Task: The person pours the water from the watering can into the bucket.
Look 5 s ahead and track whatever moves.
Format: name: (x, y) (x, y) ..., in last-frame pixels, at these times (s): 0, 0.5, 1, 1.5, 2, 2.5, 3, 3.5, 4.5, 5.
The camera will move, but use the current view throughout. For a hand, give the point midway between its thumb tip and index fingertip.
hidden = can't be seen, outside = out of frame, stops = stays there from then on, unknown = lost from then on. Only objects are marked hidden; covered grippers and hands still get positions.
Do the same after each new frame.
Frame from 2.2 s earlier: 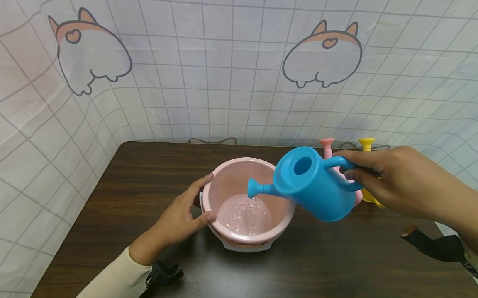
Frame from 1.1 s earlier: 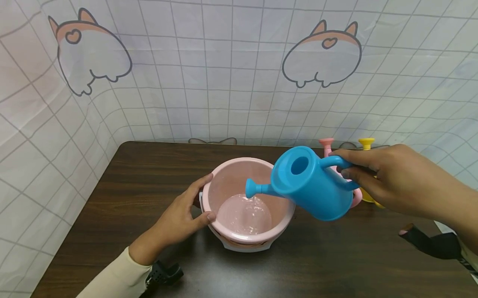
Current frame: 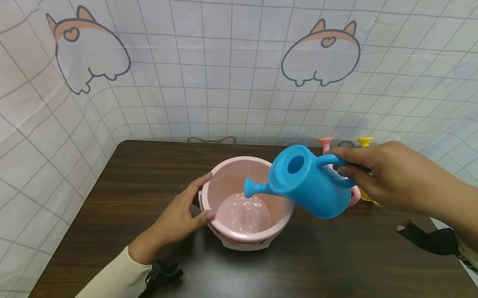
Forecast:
blue watering can: (311, 182) (310, 182) (310, 182) (309, 182) (308, 182) (308, 181) (306, 181) (305, 181) (300, 180) (298, 180)
right hand: (332, 167) (331, 166) (330, 165) (329, 165) (327, 167) (324, 163) (322, 161) (319, 161) (306, 158) (301, 157)

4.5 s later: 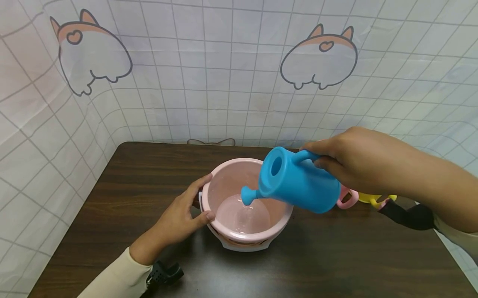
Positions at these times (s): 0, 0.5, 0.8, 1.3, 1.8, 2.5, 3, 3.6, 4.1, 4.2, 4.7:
blue watering can: (299, 180) (297, 181) (296, 180) (293, 179) (290, 178) (288, 178) (288, 179) (295, 179) (308, 180) (311, 180) (318, 184)
right hand: (305, 159) (300, 158) (296, 157) (289, 157) (282, 154) (278, 155) (279, 155) (296, 156) (328, 159) (336, 161) (351, 174)

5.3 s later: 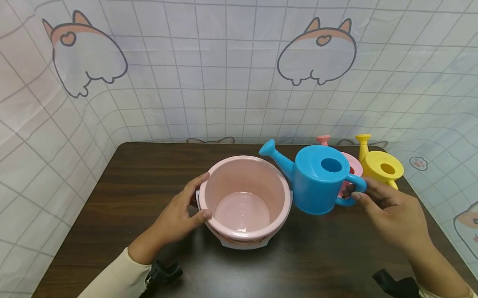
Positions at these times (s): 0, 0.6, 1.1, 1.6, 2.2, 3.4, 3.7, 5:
blue watering can: (318, 179) (308, 171) (304, 171) (302, 172) stops
pink watering can: (352, 170) (352, 170) (352, 170) (352, 170) (352, 170) (352, 170) (352, 170) (341, 176)
right hand: (349, 184) (329, 182) (318, 179) (313, 180) (308, 190) (354, 183) (352, 187) (345, 193)

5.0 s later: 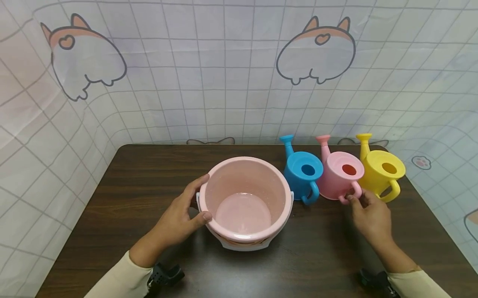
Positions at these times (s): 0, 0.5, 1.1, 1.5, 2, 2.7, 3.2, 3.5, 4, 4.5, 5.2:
pink watering can: (341, 175) (344, 175) (358, 171) (361, 171) (360, 174) (346, 181) (337, 186) (333, 188) (324, 191) (322, 188) (321, 187)
right hand: (346, 192) (352, 190) (375, 187) (382, 188) (383, 189) (375, 192) (368, 196) (364, 198) (359, 199) (356, 192) (352, 178)

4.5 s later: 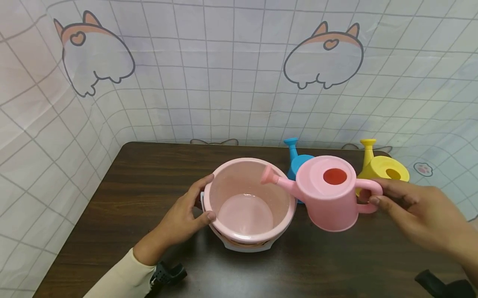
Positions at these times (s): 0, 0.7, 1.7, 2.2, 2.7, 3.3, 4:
right hand: (362, 197) (358, 183) (356, 177) (354, 178) stops

